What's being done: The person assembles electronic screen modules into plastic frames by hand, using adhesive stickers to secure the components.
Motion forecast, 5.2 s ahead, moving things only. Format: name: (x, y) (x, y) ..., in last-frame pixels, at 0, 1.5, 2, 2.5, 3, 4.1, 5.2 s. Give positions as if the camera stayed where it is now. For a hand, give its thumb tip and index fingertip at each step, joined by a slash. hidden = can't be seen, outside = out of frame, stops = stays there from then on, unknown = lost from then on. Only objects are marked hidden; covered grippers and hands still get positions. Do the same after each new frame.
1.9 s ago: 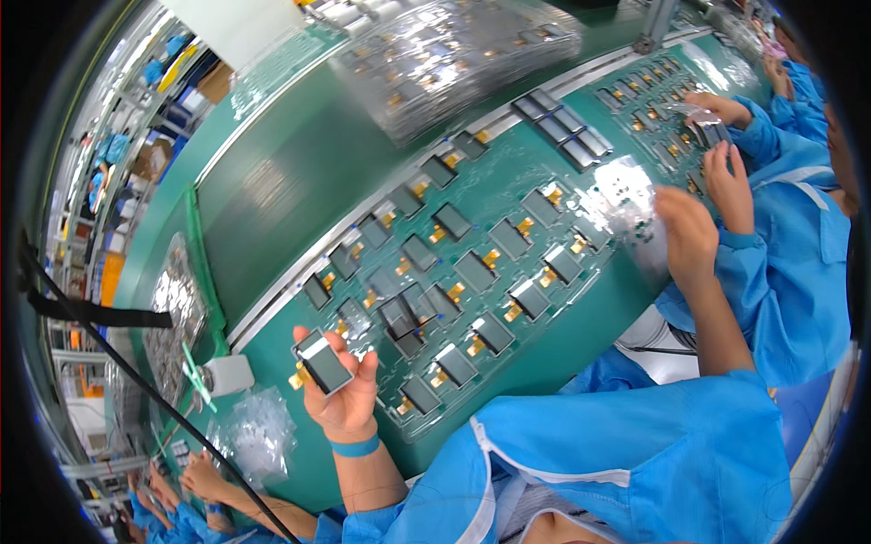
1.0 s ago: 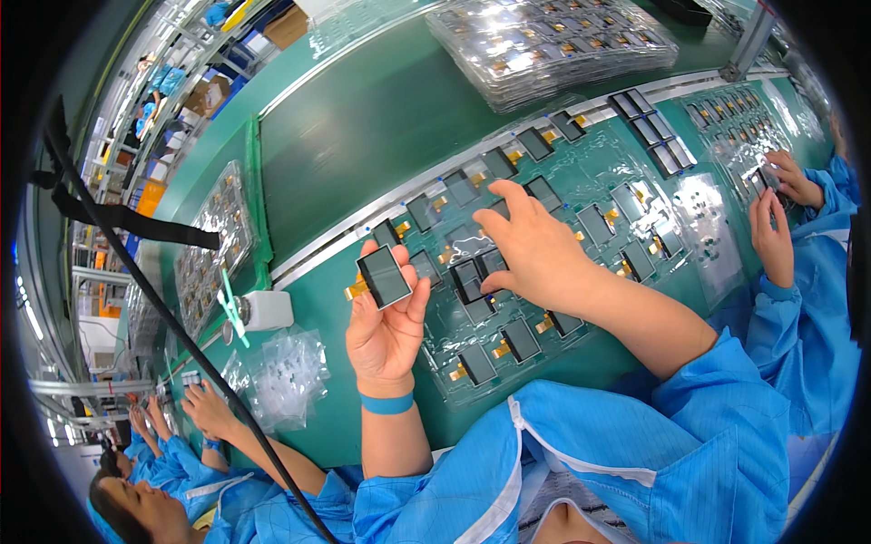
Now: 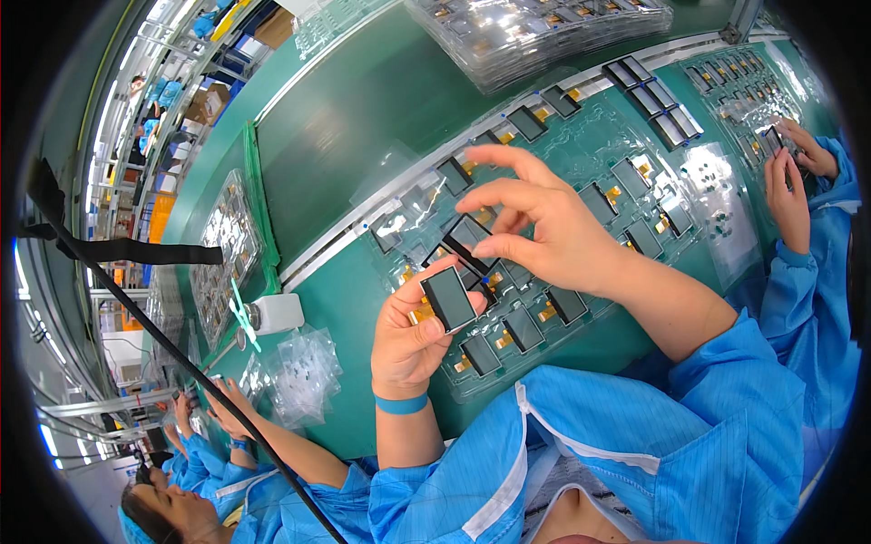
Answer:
screen module with orange ribbon cable: (448, 299) (334, 310) (444, 289) (479, 313) (432, 345) (433, 349) (477, 340)
black adhesive frame with blue tab: (471, 241) (337, 243) (469, 235) (506, 257) (476, 276) (483, 279) (515, 268)
clear backing sheet with black frame sticker: (433, 245) (336, 254) (439, 241) (466, 253) (433, 270) (428, 246) (466, 261)
left hand: (440, 325)/(448, 256) (323, 331)/(325, 257) (443, 320)/(435, 249) (481, 349)/(479, 267) (430, 383)/(444, 283) (443, 383)/(441, 295) (471, 379)/(484, 291)
right hand: (491, 242)/(473, 212) (619, 120)/(605, 93) (545, 211)/(528, 171) (533, 277)/(499, 235) (502, 294)/(480, 247) (499, 304)/(482, 260) (525, 295)/(503, 242)

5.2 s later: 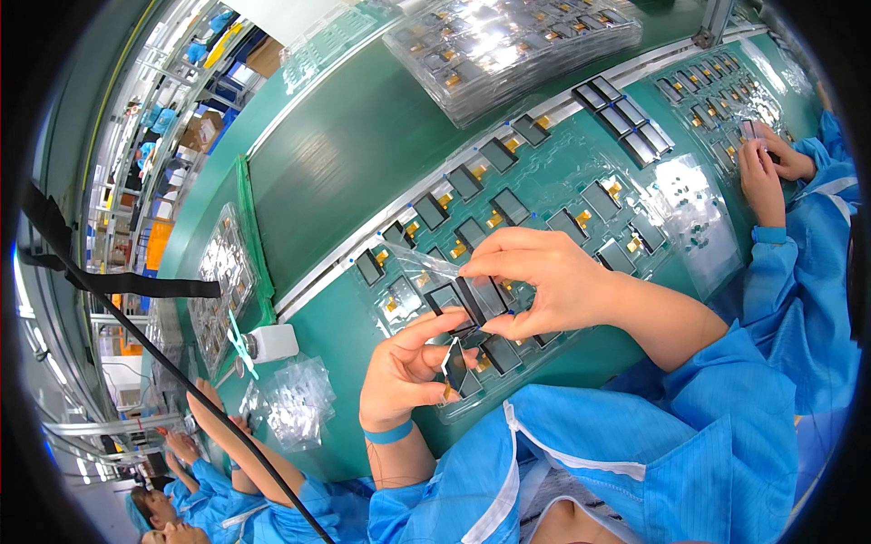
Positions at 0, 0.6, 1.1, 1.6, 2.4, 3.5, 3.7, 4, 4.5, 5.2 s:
screen module with orange ribbon cable: (455, 364) (461, 347) (460, 338) (434, 346) (442, 362) (464, 332) stops
black adhesive frame with blue tab: (482, 298) (536, 175) (546, 195) (542, 209) (522, 217) (467, 326) stops
left hand: (451, 401)/(458, 319) (459, 381)/(464, 309) (466, 370)/(448, 292) (443, 371)/(412, 288) (427, 397)/(430, 323) (456, 359)/(469, 298) (457, 360)/(469, 301) (460, 361)/(470, 299) (463, 359)/(467, 297) (467, 362)/(463, 295)
right hand: (496, 321)/(471, 273) (567, 158)/(516, 162) (588, 168)/(501, 170) (592, 183)/(500, 179) (566, 213)/(489, 204) (495, 344)/(468, 297) (497, 346)/(468, 303) (498, 345)/(468, 304) (498, 340)/(466, 295) (498, 345)/(466, 296)

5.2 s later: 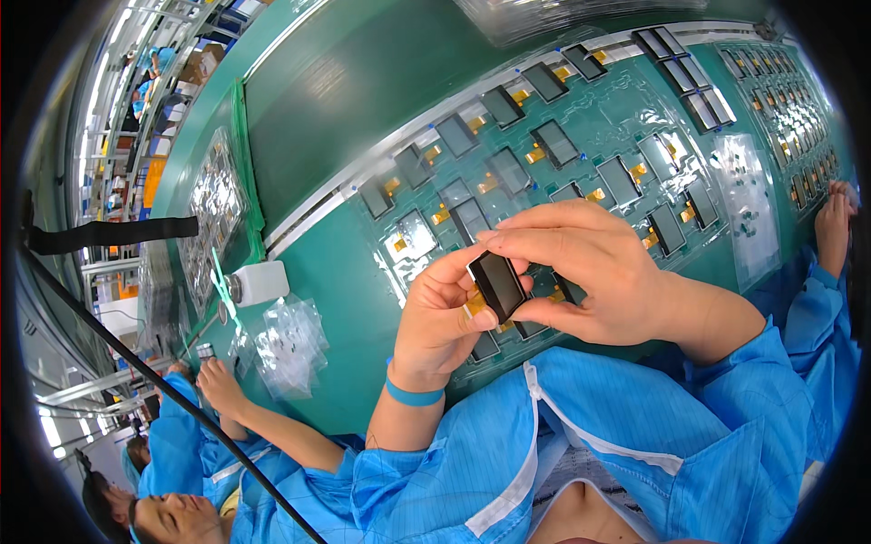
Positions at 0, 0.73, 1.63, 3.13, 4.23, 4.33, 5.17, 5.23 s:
screen module with orange ribbon cable: (498, 286) (491, 301) (471, 312) (487, 341) (495, 340) (492, 336) (502, 304) (503, 305)
black adhesive frame with blue tab: (499, 286) (491, 301) (471, 312) (501, 339) (506, 339) (502, 336) (502, 304) (503, 305)
left hand: (491, 324)/(493, 239) (483, 334)/(502, 244) (448, 348)/(476, 262) (443, 363)/(501, 309) (451, 365)/(514, 303) (446, 356)/(509, 298) (482, 347)/(511, 265) (487, 344)/(511, 263)
right hand: (530, 306)/(504, 244) (520, 317)/(502, 261) (534, 330)/(536, 322) (557, 230)/(546, 247) (559, 264)/(547, 267) (554, 283)/(544, 278) (528, 340)/(514, 265) (526, 335)/(507, 263)

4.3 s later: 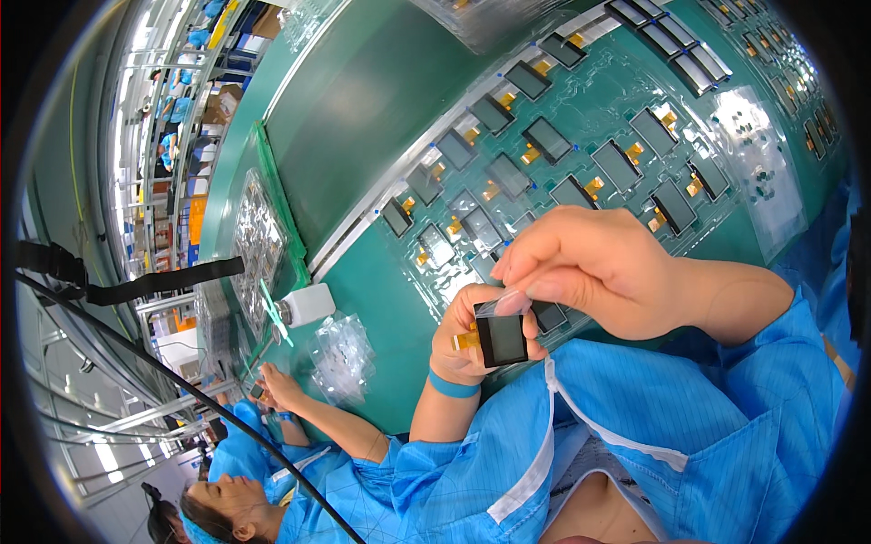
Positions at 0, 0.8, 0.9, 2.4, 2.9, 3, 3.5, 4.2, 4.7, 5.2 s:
screen module with orange ribbon cable: (502, 339) (506, 310) (507, 310) (513, 301) (513, 296) (516, 295) (508, 288) (513, 264) (494, 260) (593, 97)
black adhesive frame with blue tab: (502, 339) (506, 310) (507, 310) (515, 301) (515, 296) (518, 294) (510, 288) (513, 264) (494, 260) (593, 97)
left hand: (460, 360)/(517, 302) (491, 350)/(515, 271) (497, 347)/(515, 268) (521, 326)/(527, 264) (518, 320)/(528, 264) (518, 319)/(528, 265) (513, 312)/(532, 269) (517, 289)/(519, 244) (497, 278)/(483, 234) (433, 262)/(443, 241)
right hand: (535, 289)/(527, 285) (533, 340)/(498, 275) (531, 335)/(495, 274) (538, 315)/(494, 269) (541, 313)/(495, 267) unknown

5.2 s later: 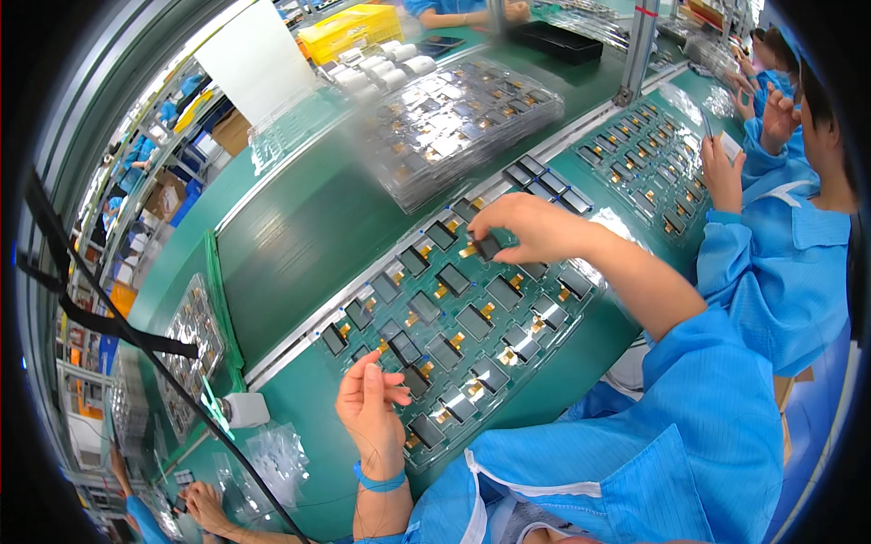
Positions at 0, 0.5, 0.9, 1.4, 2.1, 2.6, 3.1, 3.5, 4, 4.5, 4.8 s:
screen module with orange ribbon cable: (414, 382) (414, 382) (414, 382) (414, 382) (414, 382) (414, 382) (414, 382) (408, 379) (400, 361) (392, 344) (375, 365)
left hand: (370, 368)/(377, 354) (341, 360)/(352, 350) (338, 359)/(348, 349) (347, 359)/(355, 347) (341, 357)/(352, 345) (356, 352)/(364, 342) (367, 348)/(376, 339) (348, 353)/(360, 344) (337, 362)/(346, 349) (328, 358)/(338, 349) (328, 361)/(339, 350)
right hand: (501, 260)/(482, 242) (503, 257)/(487, 250) (503, 260)/(493, 256) (509, 285)/(492, 257) (437, 355)/(416, 336) (441, 372)/(438, 364) (437, 380)/(442, 354) (417, 391)/(429, 358) (411, 395)/(422, 366) (408, 388)/(406, 379) (394, 362)/(395, 350)

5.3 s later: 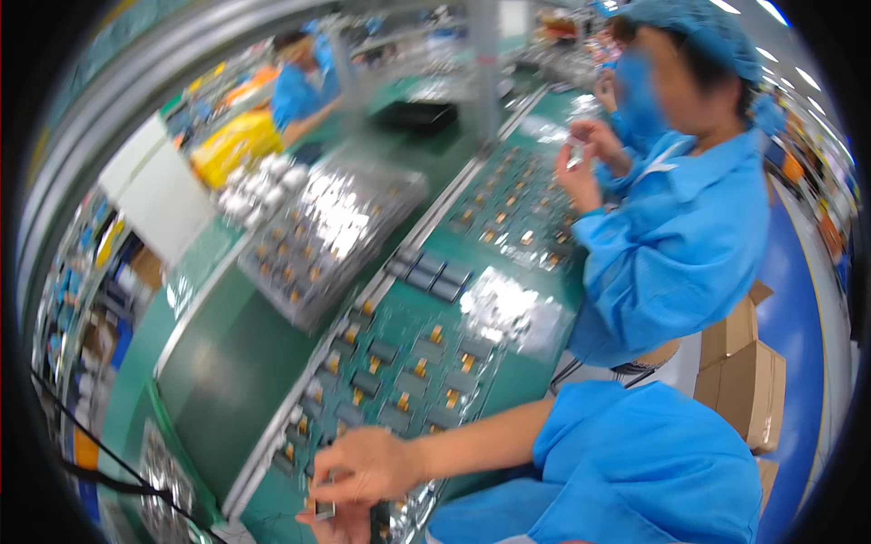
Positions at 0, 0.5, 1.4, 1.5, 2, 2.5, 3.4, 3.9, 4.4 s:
clear backing sheet with black frame sticker: (346, 442) (346, 442) (346, 442) (346, 442) (346, 442) (346, 442) (352, 431) (325, 437) (317, 435)
screen module with orange ribbon cable: (324, 507) (323, 480) (346, 483) (346, 479) (286, 506) (279, 491) (309, 470) (334, 484) hidden
small clear protective film: hidden (330, 479) (350, 356) (352, 359) (498, 298) hidden hidden hidden hidden
left hand: (303, 503)/(324, 465) (323, 498)/(316, 450) (342, 503)/(322, 461) (338, 503)/(319, 459) (276, 521)/(262, 480) (272, 512)/(258, 473) (303, 479)/(299, 450) (328, 506)/(332, 451) (301, 506)/(320, 464)
right hand: (338, 502)/(330, 485) (357, 482)/(323, 468) (360, 355)/(355, 362) (365, 349)/(357, 358) (523, 292)/(514, 286) (423, 400)/(396, 382) (379, 439)/(340, 419) (370, 460)/(345, 461) (368, 474)/(345, 473)

